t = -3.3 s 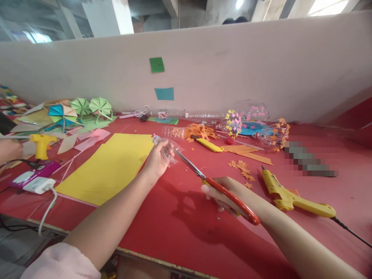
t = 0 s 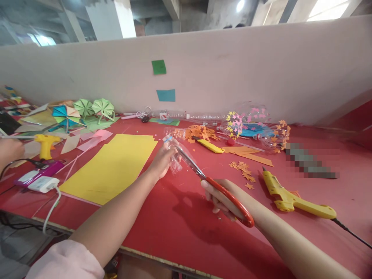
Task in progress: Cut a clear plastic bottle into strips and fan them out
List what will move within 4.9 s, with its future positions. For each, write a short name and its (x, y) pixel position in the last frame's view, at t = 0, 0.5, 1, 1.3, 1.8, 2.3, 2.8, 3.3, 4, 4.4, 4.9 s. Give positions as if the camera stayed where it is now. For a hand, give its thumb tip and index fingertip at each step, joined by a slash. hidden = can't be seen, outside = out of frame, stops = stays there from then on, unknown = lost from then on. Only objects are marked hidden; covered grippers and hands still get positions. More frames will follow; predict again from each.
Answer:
clear plastic bottle top: (175, 153) (178, 155) (178, 154) (178, 154) (180, 156) (177, 155) (187, 163) (193, 166) (211, 151) (210, 149) (206, 153)
red and yellow scissors: (209, 181) (209, 181) (210, 180) (210, 181) (210, 180) (210, 181) (220, 168) (221, 163) (231, 156) (234, 155) (231, 158)
left hand: (181, 148)/(176, 145) (184, 150)/(178, 146) (185, 149)/(179, 145) (186, 150)/(179, 146) (189, 152)/(182, 150) (181, 150)/(176, 145) (187, 159)/(188, 151) (194, 165)/(194, 154) (203, 146)/(202, 148) (207, 158)/(206, 161) (206, 162)/(206, 159)
right hand: (196, 182)/(211, 200) (196, 181)/(212, 198) (198, 179)/(211, 199) (197, 179)/(212, 200) (198, 181)/(213, 198) (198, 182)/(211, 201) (205, 171)/(217, 188) (205, 172)/(208, 179) (218, 162)/(222, 162) (217, 158)/(221, 161) (213, 162)/(219, 167)

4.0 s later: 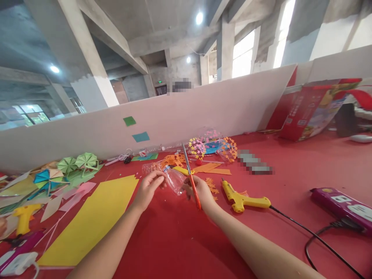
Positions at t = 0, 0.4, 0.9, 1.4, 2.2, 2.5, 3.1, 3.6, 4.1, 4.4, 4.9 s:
clear plastic bottle top: (175, 180) (176, 178) (172, 182) (149, 167) (143, 171) (142, 172) (147, 174) (149, 175) (149, 175) (153, 177) (154, 177)
red and yellow scissors: (191, 179) (193, 178) (190, 181) (181, 183) (186, 207) (186, 209) (186, 210) (184, 209) (187, 210) stops
left hand: (166, 178)/(167, 180) (173, 187)/(176, 188) (173, 190)/(174, 187) (151, 179)/(150, 173) (147, 182)/(144, 181) (147, 182)/(143, 182) (152, 184)/(148, 184) (153, 184)/(149, 185) (153, 184)/(150, 184) (157, 186)/(154, 186) (156, 185)/(154, 188)
right hand: (183, 187)/(186, 186) (181, 184)/(186, 185) (177, 189)/(185, 192) (170, 193)/(185, 193) (175, 214)/(192, 218) (174, 217)/(192, 220) (173, 217)/(191, 222) (172, 214)/(189, 224) (173, 217)/(192, 221) (173, 213)/(192, 221) (173, 214)/(192, 218)

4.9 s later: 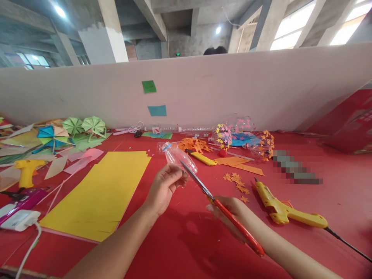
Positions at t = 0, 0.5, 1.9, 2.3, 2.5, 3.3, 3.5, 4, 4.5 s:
clear plastic bottle top: (179, 159) (186, 164) (189, 167) (169, 155) (170, 155) (173, 157) (173, 157) (180, 162) (189, 168)
left hand: (182, 170)/(178, 172) (186, 172)/(185, 178) (193, 183)/(190, 182) (174, 165)/(168, 164) (175, 165)/(170, 165) (180, 169)/(174, 168) (180, 168)/(174, 168) (187, 175)/(182, 174) (187, 173)/(187, 180)
right hand: (200, 208)/(221, 217) (201, 205)/(222, 219) (203, 199)/(223, 214) (204, 209)/(224, 221) (204, 210)/(224, 221) (202, 207)/(222, 221) stops

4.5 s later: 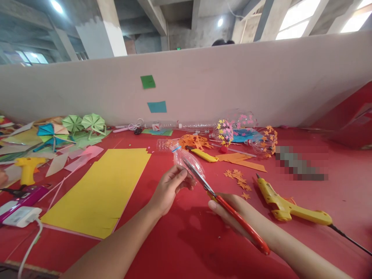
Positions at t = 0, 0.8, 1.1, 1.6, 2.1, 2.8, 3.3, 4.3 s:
clear plastic bottle top: (188, 165) (191, 168) (190, 167) (172, 155) (171, 154) (173, 155) (182, 160) (190, 169)
left hand: (187, 170)/(186, 177) (192, 175)/(193, 183) (192, 175)/(192, 182) (180, 166)/(177, 166) (179, 166)/(174, 164) (182, 168)/(177, 167) (186, 172)/(183, 171) (192, 176)/(193, 182)

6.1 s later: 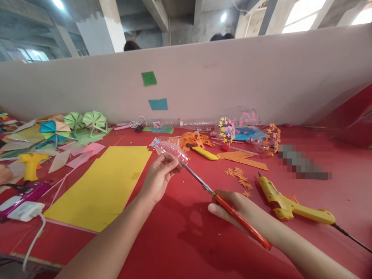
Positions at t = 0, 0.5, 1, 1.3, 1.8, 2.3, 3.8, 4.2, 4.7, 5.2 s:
clear plastic bottle top: (170, 152) (172, 152) (172, 153) (173, 153) (180, 159) (186, 163) (191, 167) (188, 162) (173, 153) (174, 154)
left hand: (178, 161)/(172, 161) (181, 163)/(175, 164) (180, 163)/(175, 164) (177, 160)/(175, 165) (185, 165)/(183, 169) (187, 167)/(188, 175) (195, 176)/(194, 185) (192, 174)/(189, 176) (179, 163)/(174, 163) (182, 163)/(176, 165)

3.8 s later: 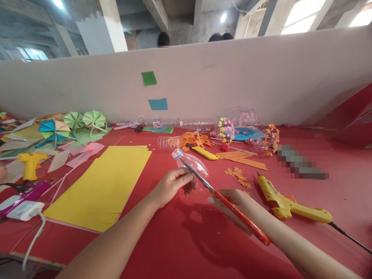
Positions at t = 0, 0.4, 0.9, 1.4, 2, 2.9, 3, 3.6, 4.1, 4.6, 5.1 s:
clear plastic bottle top: (191, 167) (188, 162) (173, 152) (174, 154) (174, 154) (183, 163) (183, 162) (186, 165) stops
left hand: (195, 175)/(194, 184) (192, 174)/(189, 175) (179, 162)/(174, 163) (182, 163)/(176, 165) (178, 160)/(177, 166) (186, 168)/(184, 174) (187, 169)/(185, 175) (192, 173)/(190, 179) (195, 177)/(192, 183) stops
right hand: (203, 202)/(227, 209) (203, 199)/(225, 211) (204, 207)/(228, 213) (203, 203)/(223, 214) (205, 203)/(226, 211) (204, 202)/(224, 213) (205, 202)/(225, 213) (204, 200)/(223, 215) (205, 200)/(223, 214) (204, 200)/(222, 214) (202, 200)/(224, 211)

